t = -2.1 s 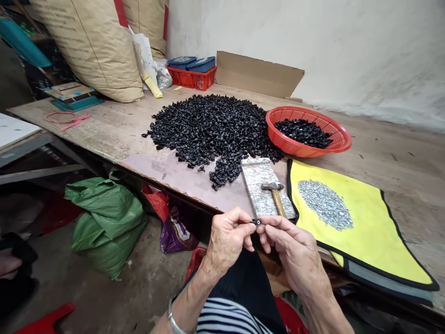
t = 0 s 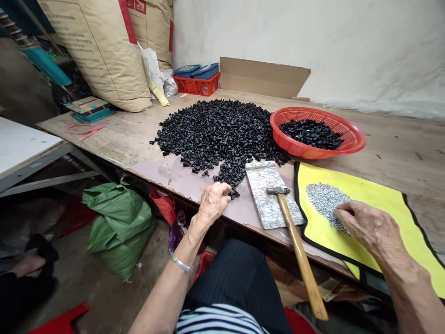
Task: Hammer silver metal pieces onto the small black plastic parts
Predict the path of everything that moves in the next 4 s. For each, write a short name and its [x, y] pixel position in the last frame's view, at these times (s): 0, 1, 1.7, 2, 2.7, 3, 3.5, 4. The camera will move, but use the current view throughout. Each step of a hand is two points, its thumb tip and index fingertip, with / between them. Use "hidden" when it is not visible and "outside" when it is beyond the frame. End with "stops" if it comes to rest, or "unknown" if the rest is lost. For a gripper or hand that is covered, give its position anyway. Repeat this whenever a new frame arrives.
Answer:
small black plastic part: hidden [230, 193] [240, 203] [245, 202] [248, 213] [253, 218] [252, 228] [249, 225]
tiny silver metal piece: hidden hidden hidden hidden [260, 214] [257, 216] [254, 219] [250, 222]
left hand: [228, 197]/[233, 192] [229, 197]/[232, 192] [238, 205]/[240, 206] [244, 202]/[243, 204] [250, 212]/[246, 212] [257, 226]/[254, 224] [255, 226]/[255, 224] [249, 223]/[246, 225]
right hand: [341, 210]/[339, 213] [300, 227]/[301, 230] [268, 228]/[269, 234] [273, 226]/[273, 232] [266, 212]/[263, 214] [256, 210]/[256, 216] [260, 227]/[254, 226] [253, 224]/[254, 228]

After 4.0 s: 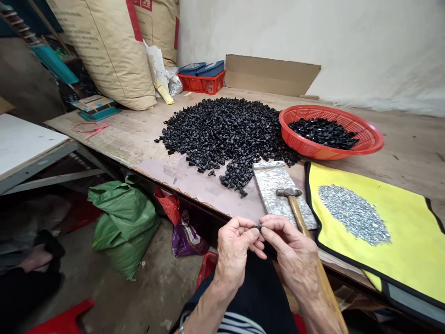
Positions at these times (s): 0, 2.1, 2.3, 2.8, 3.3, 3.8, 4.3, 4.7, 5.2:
small black plastic part: [259, 228] [264, 249] [272, 253] [278, 247] [283, 248] [292, 245] [303, 252] [300, 248] [274, 213]
tiny silver metal piece: [260, 225] hidden hidden hidden hidden hidden hidden [303, 245] [276, 213]
left hand: [260, 227]/[256, 228] [273, 253]/[267, 253] [276, 254]/[271, 255] [281, 248]/[277, 248] [288, 249]/[281, 245] [297, 248]/[290, 246] [312, 255]/[303, 254] [306, 251]/[298, 250] [278, 215]/[271, 217]
right hand: [264, 228]/[264, 231] [268, 249]/[268, 255] [273, 250]/[272, 255] [280, 245]/[281, 252] [287, 244]/[287, 250] [294, 241]/[296, 248] [306, 248]/[306, 254] [308, 245]/[303, 246] [294, 234]/[302, 235]

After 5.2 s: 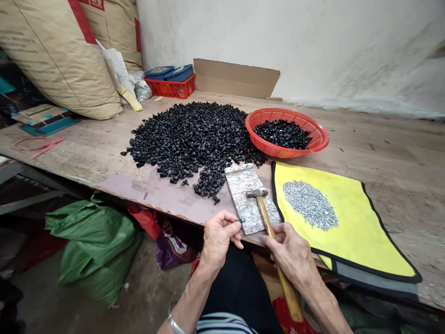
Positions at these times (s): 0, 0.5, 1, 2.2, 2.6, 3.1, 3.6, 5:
wooden-handled hammer: [272, 234] [274, 237] [277, 247] [292, 238] [277, 244] [270, 241] stops
small black plastic part: [241, 221] [241, 220] [240, 218] [237, 220] [237, 218] [237, 220] [236, 222] [253, 260]
left hand: [244, 223]/[239, 225] [240, 222]/[239, 222] [238, 222]/[238, 221] [238, 221]/[237, 221] [238, 221]/[236, 221] [237, 221]/[236, 221] [236, 221]/[233, 222] [245, 256]/[243, 252]
right hand: [263, 235]/[270, 236] [264, 231]/[266, 233] [273, 255]/[271, 249] [283, 258]/[284, 229] [277, 259]/[278, 233] [274, 258]/[273, 235] [268, 236]/[269, 225] [260, 250]/[268, 260]

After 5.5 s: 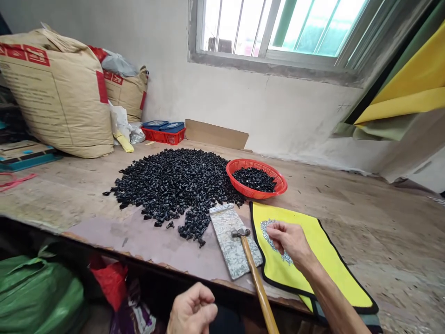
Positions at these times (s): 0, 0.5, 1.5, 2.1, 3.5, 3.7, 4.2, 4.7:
small black plastic part: hidden hidden [201, 235] [225, 269] [230, 284] [229, 287] [234, 280] [225, 264]
tiny silver metal piece: hidden hidden hidden [235, 267] [232, 281] [231, 285] [235, 278] [232, 270]
left hand: [218, 305]/[212, 307] [193, 291]/[190, 299] [202, 236]/[199, 234] [223, 263]/[224, 265] [232, 284]/[230, 286] [230, 285]/[229, 287] [235, 277]/[233, 281] [227, 259]/[221, 262]
right hand: [268, 227]/[272, 235] [291, 252]/[291, 255] [295, 252]/[295, 249] [236, 266]/[237, 269] [232, 279]/[237, 279] [231, 282]/[235, 283] [238, 275]/[240, 274] [243, 271]/[251, 270]

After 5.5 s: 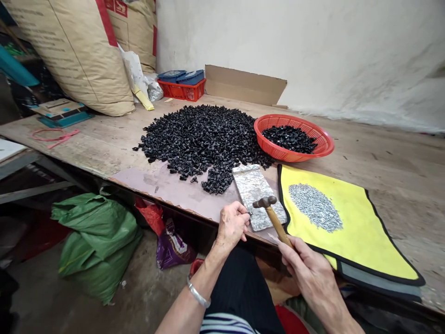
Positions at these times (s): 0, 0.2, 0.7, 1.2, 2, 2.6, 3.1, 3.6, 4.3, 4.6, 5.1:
wooden-handled hammer: [284, 237] [284, 236] [279, 237] [290, 235] [279, 237] [289, 233] [274, 234] [277, 226] [282, 238] stops
small black plastic part: [249, 214] [249, 215] [248, 215] [248, 215] [247, 218] [247, 216] [247, 214] [224, 224] [181, 253] [200, 263] [226, 268]
tiny silver metal piece: [250, 213] [251, 214] [249, 215] [248, 215] hidden hidden hidden hidden hidden hidden [226, 269]
left hand: [248, 217]/[247, 215] [246, 219]/[247, 216] [245, 220]/[245, 219] [245, 220]/[245, 218] [245, 219]/[245, 218] [245, 218]/[245, 218] [246, 215]/[245, 215] [221, 222]/[218, 227] [180, 248]/[177, 261] [199, 257]/[192, 268] [223, 269]/[220, 278]
right hand: [277, 243]/[275, 243] [281, 246]/[278, 234] [282, 251]/[279, 230] [285, 251]/[288, 227] [282, 252]/[283, 227] [282, 249]/[283, 227] [274, 246]/[274, 231] [277, 224]/[275, 221] [213, 256]/[210, 255] [216, 257]/[212, 259] [240, 270]/[231, 260]

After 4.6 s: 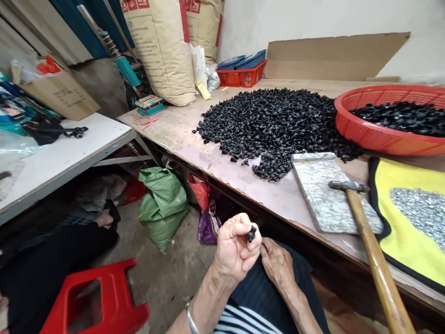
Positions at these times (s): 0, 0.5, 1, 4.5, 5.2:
small black plastic part: [251, 234] [281, 250] [285, 258] hidden hidden
left hand: [251, 228]/[243, 235] [278, 249]/[273, 256] [280, 252]/[279, 262] [263, 248]/[262, 249] [274, 178]/[274, 176]
right hand: [261, 243]/[254, 244] [300, 259]/[286, 246] [294, 261]/[281, 253] unknown

